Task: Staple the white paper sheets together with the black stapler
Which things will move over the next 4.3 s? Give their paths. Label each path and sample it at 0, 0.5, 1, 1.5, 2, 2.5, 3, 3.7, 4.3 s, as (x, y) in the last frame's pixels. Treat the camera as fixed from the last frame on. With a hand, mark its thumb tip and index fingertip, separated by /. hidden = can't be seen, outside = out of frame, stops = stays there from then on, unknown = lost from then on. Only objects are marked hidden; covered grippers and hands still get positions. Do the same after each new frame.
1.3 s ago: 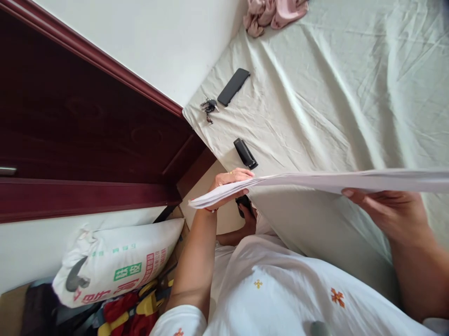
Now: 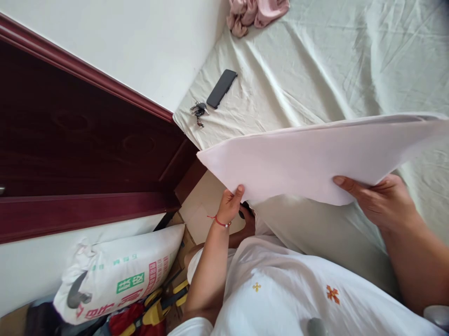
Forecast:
stack of white paper sheets: (305, 163) (304, 158) (281, 168) (289, 187) (296, 192) (301, 191) (304, 190) stops
left hand: (242, 187)/(250, 188) (243, 187)/(252, 202) (225, 192)/(232, 211) (227, 187)/(225, 209) (245, 176)/(240, 184) (244, 170)/(242, 175) (244, 166)/(240, 173) (247, 171)/(240, 161) (241, 179)/(239, 160)
right hand: (336, 181)/(338, 176) (334, 180)/(333, 180) (336, 175)/(337, 161) unknown

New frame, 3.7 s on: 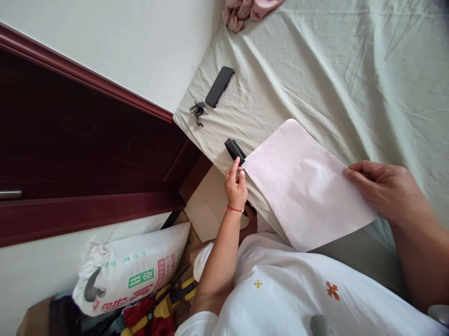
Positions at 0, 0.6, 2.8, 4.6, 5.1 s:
left hand: (246, 169)/(239, 159) (242, 177)/(238, 159) (249, 176)/(253, 181) (250, 177)/(253, 182) (253, 178)/(255, 180)
right hand: (344, 173)/(344, 180) (346, 173)/(344, 180) (333, 174)/(336, 179) unknown

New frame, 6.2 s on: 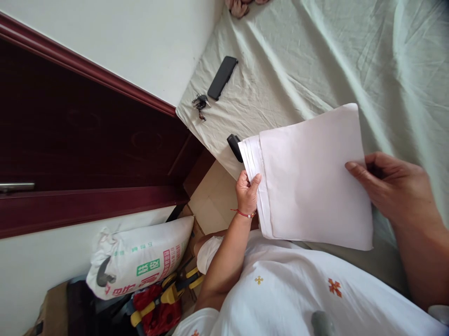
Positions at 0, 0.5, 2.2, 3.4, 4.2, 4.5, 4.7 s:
right hand: (346, 166)/(351, 172) (343, 168)/(347, 173) (346, 168)/(352, 178) (349, 165)/(352, 158) (344, 169)/(357, 169) (342, 170)/(354, 172) (344, 169)/(352, 170)

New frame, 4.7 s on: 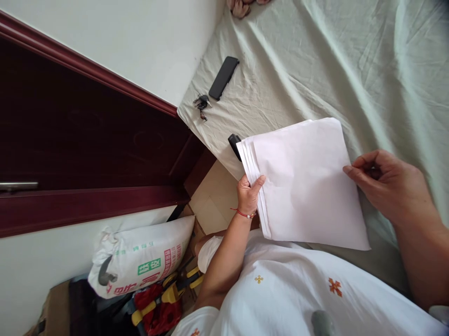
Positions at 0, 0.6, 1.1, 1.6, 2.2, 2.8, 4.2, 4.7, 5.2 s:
stack of white paper sheets: (304, 184) (277, 159) (308, 153) (310, 170) (309, 190) (316, 224) (308, 180) (308, 189) (323, 148)
left hand: (264, 176)/(261, 173) (242, 165)/(240, 158) (261, 176)/(256, 167) (238, 180)/(232, 171) (249, 191)/(253, 183) (248, 194)/(251, 188) (247, 188)/(253, 180) (250, 191)/(255, 182) (247, 179)/(254, 183)
right hand: (344, 169)/(353, 170) (338, 175)/(332, 197) (346, 177)/(339, 167) (357, 186)/(364, 177) (353, 197)/(335, 187) (363, 205)/(334, 189) (359, 190)/(352, 182) (352, 199)/(339, 192) (350, 168)/(354, 156)

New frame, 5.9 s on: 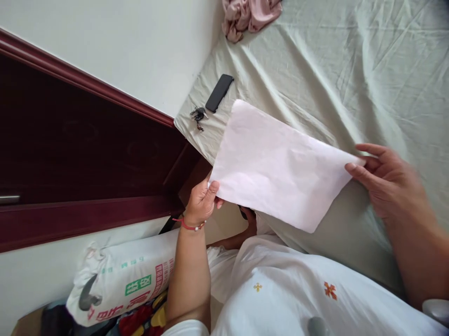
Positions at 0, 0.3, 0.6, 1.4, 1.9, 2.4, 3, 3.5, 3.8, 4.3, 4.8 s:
stack of white paper sheets: (281, 166) (299, 180) (306, 192) (305, 190) stops
left hand: (219, 182)/(223, 188) (239, 175)/(240, 185) (252, 174)/(249, 182) (249, 173)/(243, 178) (249, 172)/(244, 178) (249, 168)/(244, 175) (250, 170)/(245, 176) (249, 171)/(245, 176) (248, 172)/(245, 176) (233, 180)/(229, 163) (238, 185)/(243, 164)
right hand: (346, 166)/(353, 147) (342, 175)/(339, 169) (337, 174)/(336, 181) (336, 174)/(334, 179) (335, 174)/(333, 181) (336, 174)/(334, 180) (334, 174)/(331, 179) (331, 176)/(329, 182) stops

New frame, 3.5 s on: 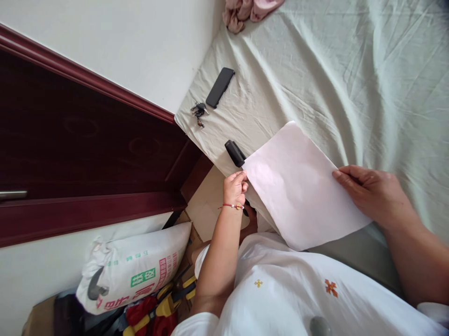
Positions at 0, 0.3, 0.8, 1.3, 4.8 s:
left hand: (250, 169)/(245, 173) (249, 169)/(246, 174) (233, 177)/(230, 160) (239, 182)/(244, 161) unknown

